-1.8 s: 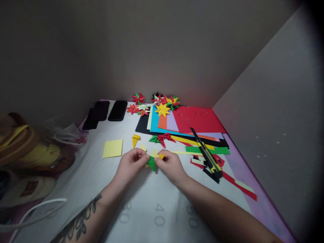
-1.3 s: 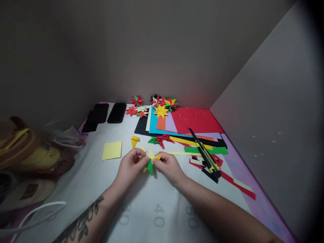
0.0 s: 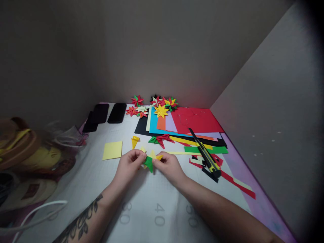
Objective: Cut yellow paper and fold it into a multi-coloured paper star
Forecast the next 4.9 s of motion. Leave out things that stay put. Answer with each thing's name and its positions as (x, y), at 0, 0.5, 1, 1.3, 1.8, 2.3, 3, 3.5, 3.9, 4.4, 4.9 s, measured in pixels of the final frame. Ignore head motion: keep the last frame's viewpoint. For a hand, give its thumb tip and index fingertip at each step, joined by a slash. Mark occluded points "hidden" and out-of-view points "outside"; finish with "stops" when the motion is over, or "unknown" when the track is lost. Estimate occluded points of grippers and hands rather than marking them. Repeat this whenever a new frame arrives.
left hand: (147, 154)/(145, 158) (150, 158)/(146, 155) (149, 161)/(150, 159) (148, 161)/(149, 162) (146, 159)/(150, 160) (147, 161)/(150, 165) (147, 157)/(148, 158) (150, 159)/(149, 158) (148, 157)/(148, 159) (148, 158)/(148, 161) (147, 159)/(146, 162)
right hand: (154, 160)/(155, 163) (154, 160)/(156, 165) (155, 158)/(157, 162) (154, 158)/(157, 162) (155, 157)/(156, 160) (154, 160)/(154, 162) (154, 159)/(154, 161) (155, 159)/(163, 165) (153, 159)/(156, 164) (154, 158)/(152, 161) (152, 160)/(150, 163)

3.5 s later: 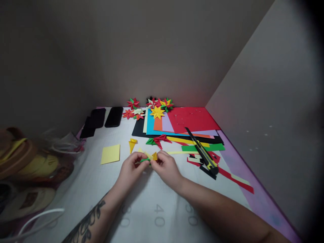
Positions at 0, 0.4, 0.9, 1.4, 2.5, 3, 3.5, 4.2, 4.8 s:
partly assembled multi-coloured paper star: (150, 158) (150, 159) (150, 160) (149, 163) stops
right hand: (153, 160)/(161, 165) (151, 160)/(154, 165) (151, 159)/(149, 163) (149, 161)/(147, 164) (152, 158)/(157, 165) (150, 161)/(152, 164) (151, 159)/(153, 163) (151, 158)/(154, 164) (152, 162)/(156, 166)

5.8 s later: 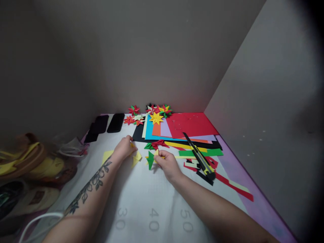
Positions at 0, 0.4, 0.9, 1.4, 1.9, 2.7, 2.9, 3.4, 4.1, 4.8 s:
partly assembled multi-coloured paper star: (152, 159) (152, 160) (152, 158) (153, 157) (153, 159) (152, 161) (154, 157) (148, 162) (148, 163) (146, 165)
golden yellow folded paper unit: (133, 146) (130, 148) (140, 159) (133, 148) (131, 145) stops
red folded paper unit: (155, 145) (155, 145) (155, 145) (155, 145) (155, 146) (151, 137) (140, 150) (143, 168) (144, 170) (141, 171)
left hand: (137, 149)/(133, 141) (133, 142)/(132, 144) (140, 152)/(140, 153) (132, 141)/(133, 142) (156, 142)/(156, 142) (150, 133)/(148, 135) (138, 147)/(137, 147) (140, 165)/(139, 159) (141, 164)/(139, 158) (140, 163)/(138, 162)
right hand: (154, 155)/(158, 161) (154, 156)/(158, 161) (154, 155)/(159, 160) (156, 154)/(160, 159) (156, 157)/(161, 161) (155, 157)/(157, 162) (156, 155)/(160, 160) (152, 160)/(156, 165) (150, 163)/(155, 167) (146, 167)/(149, 169)

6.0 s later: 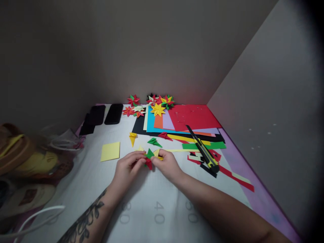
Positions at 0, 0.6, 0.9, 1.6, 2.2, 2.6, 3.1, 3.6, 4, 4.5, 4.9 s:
red folded paper unit: (149, 163) (148, 165) (147, 164) (147, 161) (142, 160) (145, 160) (147, 161) (146, 161) (146, 161) (148, 166) (147, 164)
left hand: (144, 159)/(147, 159) (143, 161)/(144, 165) (142, 158)/(144, 160) (145, 158)/(147, 155) (146, 160)/(145, 161) (145, 159)/(144, 160) (144, 158)/(146, 159) (146, 160)/(148, 159) (147, 158)/(146, 160) (144, 157)/(142, 154) (146, 157)/(143, 151)

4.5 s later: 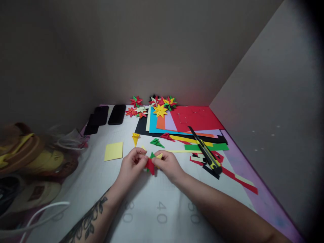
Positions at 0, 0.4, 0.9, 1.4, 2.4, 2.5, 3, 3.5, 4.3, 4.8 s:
partly assembled multi-coloured paper star: (153, 161) (152, 159) (152, 160) (155, 159) (159, 151) (158, 151) (157, 154) (155, 157) stops
red folded paper unit: (151, 165) (150, 164) (148, 165) (152, 161) (156, 151) (156, 151) (155, 152) (153, 153) stops
pale yellow folded paper unit: (144, 150) (144, 150) (144, 150) (144, 150) (156, 155) (155, 156) (152, 157) (150, 159) (151, 162) (151, 163)
left hand: (147, 157)/(145, 153) (149, 157)/(146, 151) (149, 157)/(144, 153) (136, 146)/(136, 146) (151, 153)/(146, 154) (151, 155)/(147, 156) (151, 155)/(147, 157) (150, 155)/(146, 157) (151, 157)/(147, 153) (151, 156)/(147, 155)
right hand: (152, 159)/(155, 162) (152, 155)/(156, 162) (151, 160)/(155, 163) (156, 157)/(159, 159) (161, 149)/(165, 153) (160, 150)/(165, 154) (159, 153)/(162, 156) (154, 158)/(156, 161) (155, 157)/(162, 162) (153, 158)/(158, 164)

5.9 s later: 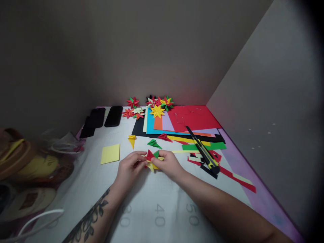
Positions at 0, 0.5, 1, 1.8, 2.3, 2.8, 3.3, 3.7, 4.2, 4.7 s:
pale yellow folded paper unit: (151, 166) (150, 164) (149, 166) (147, 164) (148, 162) (148, 166) (148, 162) (150, 163) (148, 159) (149, 162)
left hand: (147, 161)/(146, 162) (142, 161)/(147, 160) (141, 161)/(145, 164) (143, 157)/(143, 159) (148, 160)/(149, 159) (147, 160)/(148, 164) (141, 153)/(141, 160) (148, 156)/(146, 158) stops

